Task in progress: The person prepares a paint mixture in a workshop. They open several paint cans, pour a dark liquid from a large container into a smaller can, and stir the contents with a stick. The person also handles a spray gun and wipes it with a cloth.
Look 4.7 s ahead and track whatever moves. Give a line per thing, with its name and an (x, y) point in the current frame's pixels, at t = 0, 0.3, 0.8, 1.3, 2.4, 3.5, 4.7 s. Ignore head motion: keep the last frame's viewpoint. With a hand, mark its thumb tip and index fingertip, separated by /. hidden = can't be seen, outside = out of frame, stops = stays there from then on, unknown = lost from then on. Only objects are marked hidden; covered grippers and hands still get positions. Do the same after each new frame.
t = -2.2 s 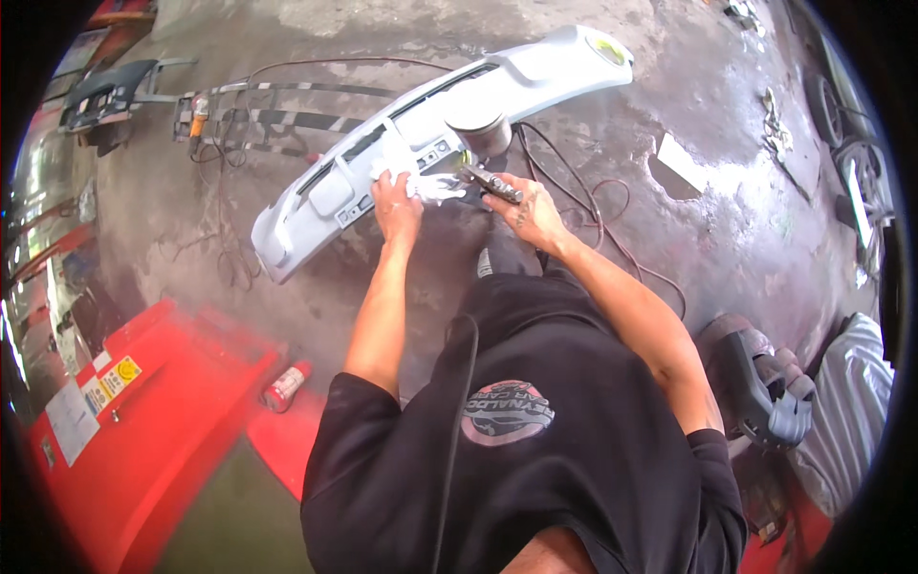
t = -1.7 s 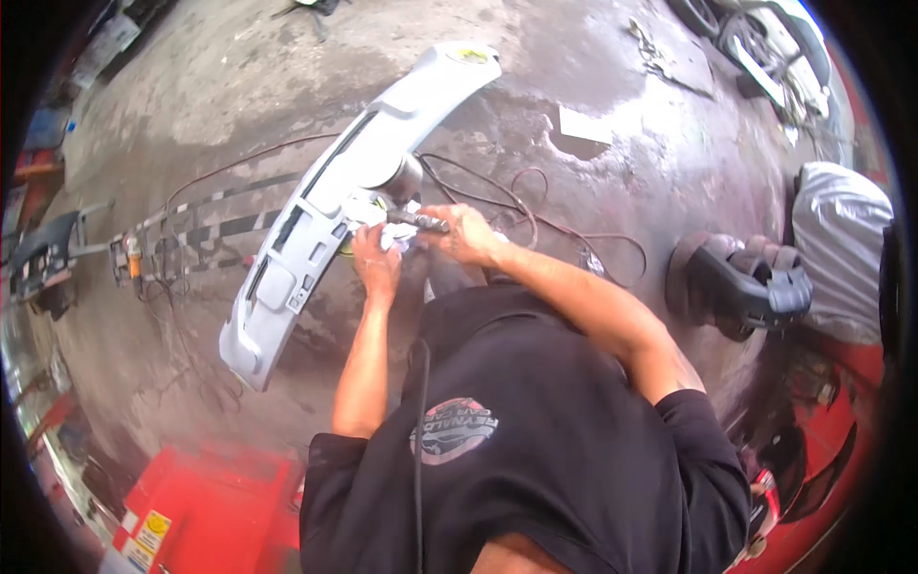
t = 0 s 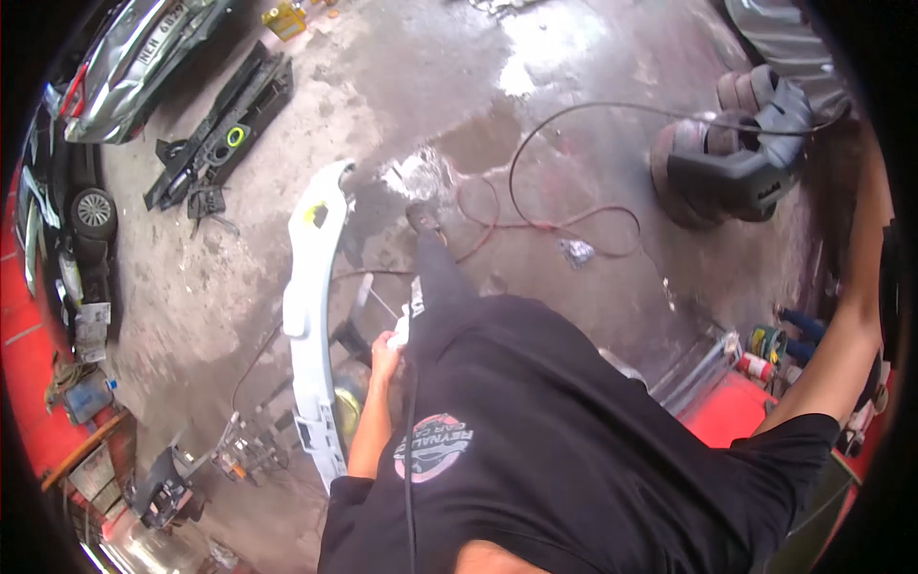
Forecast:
metal spray gun with cup: hidden outside outside outside outside outside (314, 35)
white wiping cloth: (400, 333) (377, 257) (354, 121) (386, 44) outside outside (353, 18)
left hand: (407, 341)/(405, 333) (369, 269)/(367, 260) (345, 123)/(343, 131) (387, 35)/(394, 37) outside outside (361, 10)/(368, 10)

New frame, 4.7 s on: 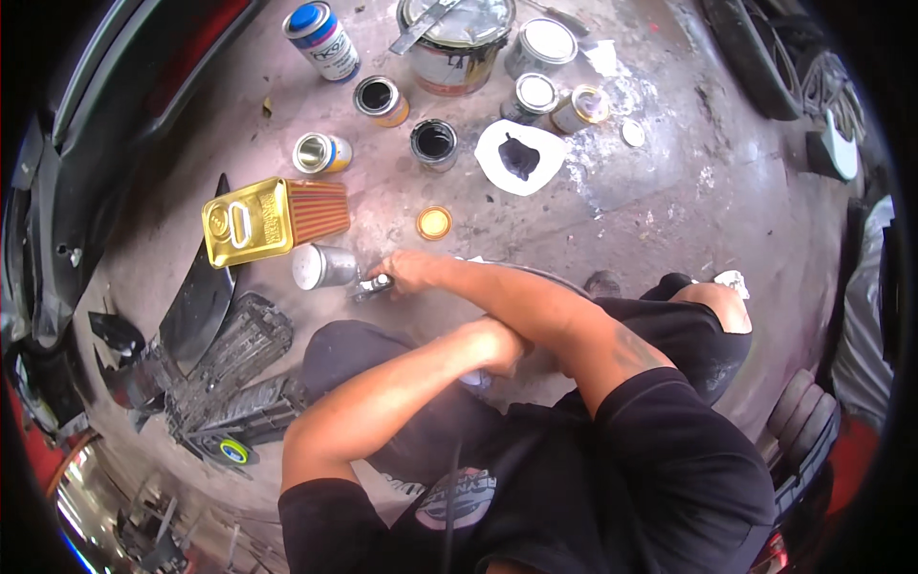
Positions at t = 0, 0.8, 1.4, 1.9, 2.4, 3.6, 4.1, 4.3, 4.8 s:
white wiping cloth: (476, 377) (478, 326) (481, 324) (463, 311) (433, 347) (465, 349) (450, 320) (443, 312) (450, 294)
white paper cone strainer with black stain: (519, 156) (516, 155) (550, 148) (311, 79) (325, 91) (421, 98) (432, 136) (429, 137) (576, 183)
small dark plastic cup: hidden hidden (534, 153) hidden hidden (332, 89) stops
left hand: (505, 368)/(518, 353) (525, 314)/(513, 295) (525, 309)/(512, 293) (534, 328)/(533, 317) (517, 348)/(516, 337) (501, 326)/(492, 314) (489, 288)/(477, 274) (478, 273)/(464, 266) (489, 268)/(477, 253)
right hand: (397, 297)/(372, 280) (537, 153)/(538, 151) (557, 151)/(558, 146) (339, 56)/(343, 53) (344, 61)/(349, 59) (447, 90)/(453, 89) (465, 107)/(477, 100) (470, 127)/(472, 114) (599, 163)/(589, 157)

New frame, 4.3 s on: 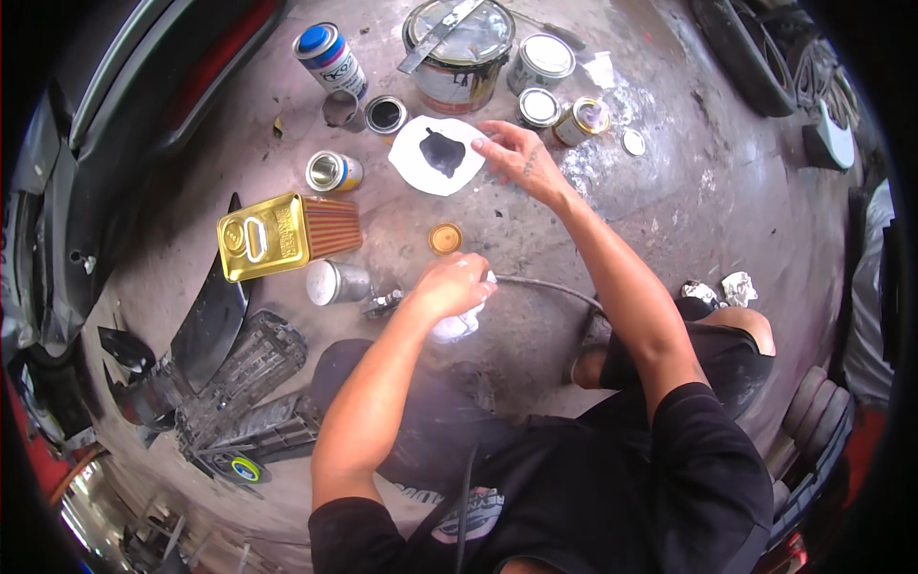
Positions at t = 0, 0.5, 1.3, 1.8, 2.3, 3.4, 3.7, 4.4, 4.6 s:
white wiping cloth: (458, 324) (464, 307) (491, 358) (491, 323) (493, 319) (496, 330) stops
white paper cone strainer with black stain: (438, 154) (581, 194) (391, 235) (388, 245) stops
paint-stained paper wad: (590, 115) (590, 115) (590, 115) (590, 115) (590, 115) (590, 115) (590, 115) (619, 95) (613, 93)
left hand: (491, 285)/(477, 279) (501, 279)/(489, 266) (518, 338)/(514, 328) (526, 293)/(515, 279) (525, 289)/(517, 271) (506, 316)/(495, 299) (503, 321)/(492, 304) (513, 310)/(508, 289) (508, 317)/(502, 296)
right hand: (478, 141)/(478, 130) (603, 173)/(593, 167) (420, 204)/(414, 201) (528, 123)/(536, 85) (530, 130)/(524, 90) (595, 72)/(595, 46) (596, 85)/(589, 74) (618, 109)/(617, 109) (614, 115)/(616, 114)

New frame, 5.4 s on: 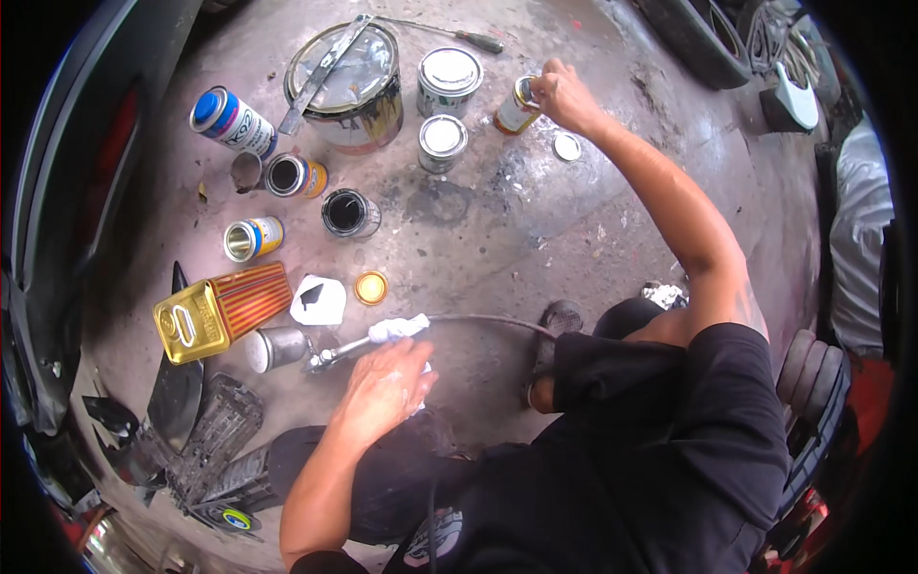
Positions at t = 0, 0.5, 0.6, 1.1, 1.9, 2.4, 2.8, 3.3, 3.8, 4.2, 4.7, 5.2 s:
white wiping cloth: (423, 387) (424, 391) (422, 392) (428, 386) (429, 386) (430, 391) (436, 378) (400, 356) (389, 399) (388, 364) (397, 391) (388, 387)
small round silver lid: (567, 146) (567, 146) (567, 146) (564, 143) (533, 88) stops
left hand: (432, 378)/(424, 354) (434, 379)/(428, 355) (431, 379)/(423, 354) (434, 377)/(426, 355) (437, 378)/(428, 356) (435, 385)/(428, 362) (436, 369)/(426, 356) (456, 373)/(452, 361) (449, 401)/(451, 382) (446, 384)/(447, 373) (454, 423)/(452, 403) (440, 414)/(443, 393)
right hand: (537, 96)/(536, 89) (532, 97)/(538, 84) (527, 99)/(530, 85) (558, 152)/(558, 125) (532, 104)/(543, 94) (523, 10)/outside (504, 43)/(504, 24) (276, 200)/(250, 184) (276, 172)/(271, 163) (260, 167)/(252, 153) (262, 165)/(263, 154) (306, 187)/(279, 144)

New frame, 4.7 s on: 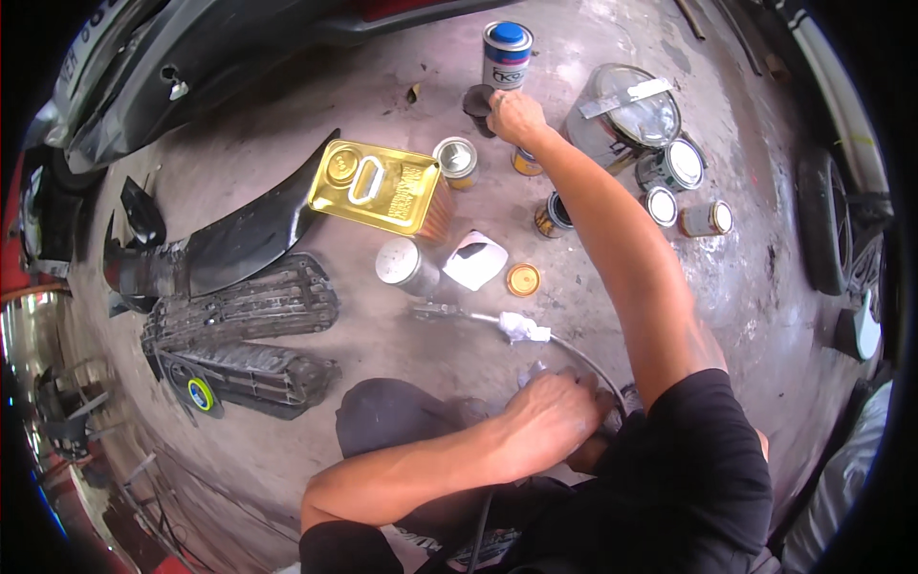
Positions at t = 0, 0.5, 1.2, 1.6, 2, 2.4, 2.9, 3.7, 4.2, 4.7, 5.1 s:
white wiping cloth: (528, 377) (523, 369) (528, 351) (587, 353) (643, 288) (485, 131) (391, 173) stops
flat metal stirring stick: (625, 96) (625, 96) (625, 96) (706, 111) (754, 126) (734, 122) (659, 89) (659, 84) (637, 35) (694, 184) (706, 269)
large round paint can lid: (635, 106) (635, 106) (635, 106) (635, 106) (635, 106) (635, 106) (635, 106) (624, 100) (626, 81) (716, 179) (680, 295)
small open tin of black paint: (554, 214) (554, 214) (554, 214) (554, 214) (554, 214) (554, 214) (554, 214) (554, 214) (562, 207) (585, 223) (602, 239)
left hand: (579, 428)/(588, 409) (575, 414)/(588, 397) (574, 404)/(578, 386) (598, 342)/(592, 328) (648, 271)/(643, 258) (457, 131)/(456, 99) (544, 162)/(535, 132) (559, 234)/(533, 169) (568, 233)/(545, 196) (583, 248)/(565, 212) (593, 267)/(572, 218)
right hand: (492, 116)/(494, 108) (526, 162)/(527, 112) (540, 157)/(525, 116) (645, 102)/(637, 84) (749, 133)/(744, 125) (732, 146)/(723, 129) (656, 113)/(660, 110) (655, 103)/(660, 105) (641, 71)/(652, 58) (750, 155)/(747, 148) (706, 282)/(710, 283)

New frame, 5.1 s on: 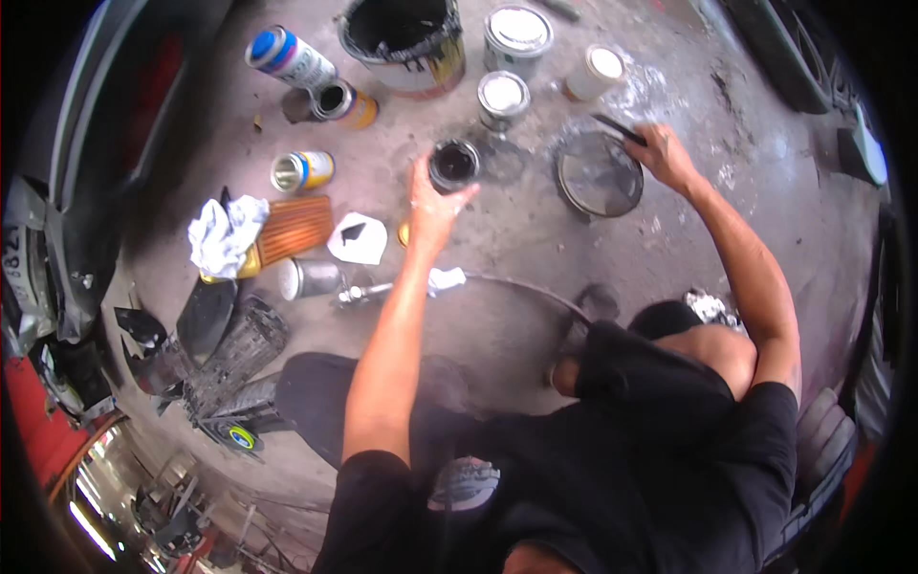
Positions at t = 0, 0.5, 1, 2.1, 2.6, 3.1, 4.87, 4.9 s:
flat metal stirring stick: (624, 132) (512, 12) (499, 43) outside outside outside outside outside
large can of black paint: (404, 43) (404, 43) (412, 62) (363, 18) (399, 26) (362, 12) outside outside
left hand: (476, 190)/(431, 154) (325, 39)/(337, 38) (324, 63)/(351, 57) (273, 46)/(286, 36) (305, 39)/(356, 11) (261, 59)/(272, 33) unknown
right hand: (632, 147)/(639, 146) (487, 10)/(493, 14) (474, 33)/(485, 54) outside outside outside unknown

